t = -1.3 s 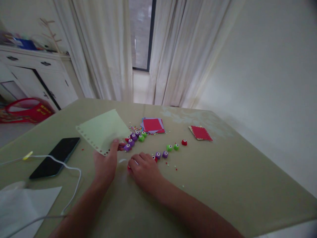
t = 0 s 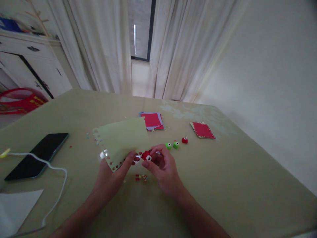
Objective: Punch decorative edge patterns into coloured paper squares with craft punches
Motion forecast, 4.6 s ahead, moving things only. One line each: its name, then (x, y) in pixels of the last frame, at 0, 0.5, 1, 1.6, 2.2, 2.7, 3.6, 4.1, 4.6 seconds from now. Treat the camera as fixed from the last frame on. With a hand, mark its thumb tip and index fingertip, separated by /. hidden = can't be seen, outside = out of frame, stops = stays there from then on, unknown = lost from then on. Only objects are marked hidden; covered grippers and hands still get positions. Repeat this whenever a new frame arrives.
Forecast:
light green paper square: (122, 140) (125, 142) (126, 142) (130, 142) (133, 143) stops
left hand: (137, 153)/(135, 155) (137, 154)/(136, 153) (139, 154)/(137, 156) (140, 156)/(140, 157) stops
right hand: (142, 162)/(151, 156) (143, 159)/(152, 155) (147, 155)/(153, 149) (148, 155)/(148, 156) (148, 156)/(148, 159) stops

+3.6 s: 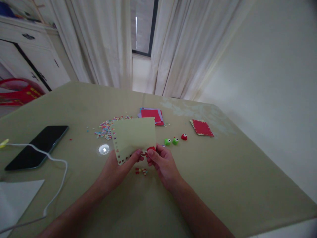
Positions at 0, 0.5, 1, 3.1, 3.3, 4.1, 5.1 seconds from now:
light green paper square: (134, 137) (134, 138) (135, 138) hidden (105, 128) (81, 123) (102, 133)
red craft punch: (151, 151) (151, 151) (151, 151) (163, 141) (175, 151) stops
purple craft punch: hidden hidden hidden hidden hidden (122, 140) (138, 160)
right hand: (147, 151)/(148, 154) (148, 150)/(148, 153) (147, 150)/(149, 155) (159, 143)/(160, 136) (171, 151)/(170, 150) (122, 149)/(121, 144) (137, 163)/(134, 161)

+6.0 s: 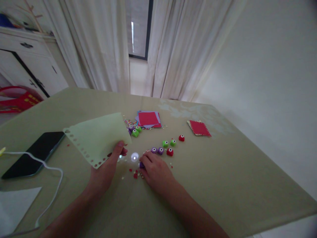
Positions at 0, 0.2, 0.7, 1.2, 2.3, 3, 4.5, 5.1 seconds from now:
light green paper square: (98, 138) (99, 137) (110, 139) (113, 140) (128, 141) (132, 141) (133, 143) (128, 143)
purple craft punch: (142, 165) (142, 162) (147, 150) (149, 151) (148, 152) (146, 155) (147, 157) (146, 158)
left hand: (122, 142)/(124, 151) (124, 142)/(125, 151) (131, 146)/(129, 152) (132, 148)/(131, 154) (137, 152)/(136, 156) (138, 153)/(138, 153) (141, 155)/(142, 155) (145, 162)/(145, 161)
right hand: (141, 168)/(139, 163) (139, 168)/(139, 161) (149, 148)/(146, 144) (145, 154)/(147, 145) (144, 155)/(147, 144) (140, 161)/(145, 156) (139, 160)/(142, 160) (137, 161)/(141, 164)

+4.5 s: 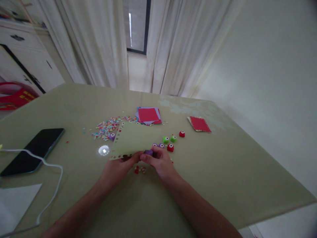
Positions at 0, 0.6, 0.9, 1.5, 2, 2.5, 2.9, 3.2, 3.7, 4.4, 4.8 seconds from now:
light green paper square: (133, 139) (128, 139) (122, 135) (87, 126) (76, 124) (101, 131) (118, 136) (119, 137) (119, 137) (122, 135) (124, 141)
purple craft punch: (148, 153) (147, 154) (145, 155) (183, 144) (181, 147) stops
purple craft punch: hidden hidden hidden (123, 135) (123, 135) (135, 158) (147, 145) (147, 145) (147, 145) (142, 146) (144, 147)
left hand: (142, 151)/(142, 151) (146, 158)/(145, 157) (128, 143)/(131, 151) (106, 130)/(115, 139) (97, 126)/(107, 135) unknown
right hand: (139, 157)/(143, 156) (137, 157)/(142, 160) (135, 164)/(141, 150) (182, 145)/(179, 142) (126, 141)/(125, 131) (136, 158)/(132, 153) (142, 150)/(144, 140) (141, 152)/(147, 141) (142, 151)/(146, 140) (143, 150)/(143, 139) (144, 147)/(144, 143)

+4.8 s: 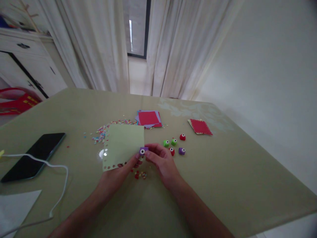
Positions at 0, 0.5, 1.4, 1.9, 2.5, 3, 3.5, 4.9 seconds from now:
light green paper square: (124, 145) (126, 144) (130, 143) (132, 145) (132, 146) (129, 143) (119, 140) (76, 131)
purple craft punch: (144, 151) (146, 154) (146, 155) (146, 156) (147, 156) (146, 156) (149, 149) (189, 152)
right hand: (144, 152)/(145, 147) (139, 158)/(143, 156) (142, 154)/(143, 158) (140, 156)/(145, 163) (139, 157)/(144, 161) (138, 158)/(141, 160) (144, 154)/(148, 145) (124, 158)/(122, 155)

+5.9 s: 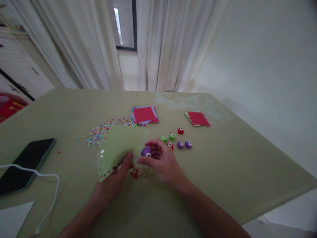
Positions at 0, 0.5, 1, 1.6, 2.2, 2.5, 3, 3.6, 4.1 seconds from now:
light green paper square: (119, 146) (124, 147) (126, 148) stops
purple craft punch: (146, 153) (147, 150) (149, 148) (150, 147) (144, 153) stops
right hand: (135, 161)/(145, 147) (141, 155)/(146, 149) (145, 148)/(146, 148) (146, 146)/(147, 146) (143, 151)/(143, 153) (141, 156)/(142, 154) (140, 155)/(142, 155) stops

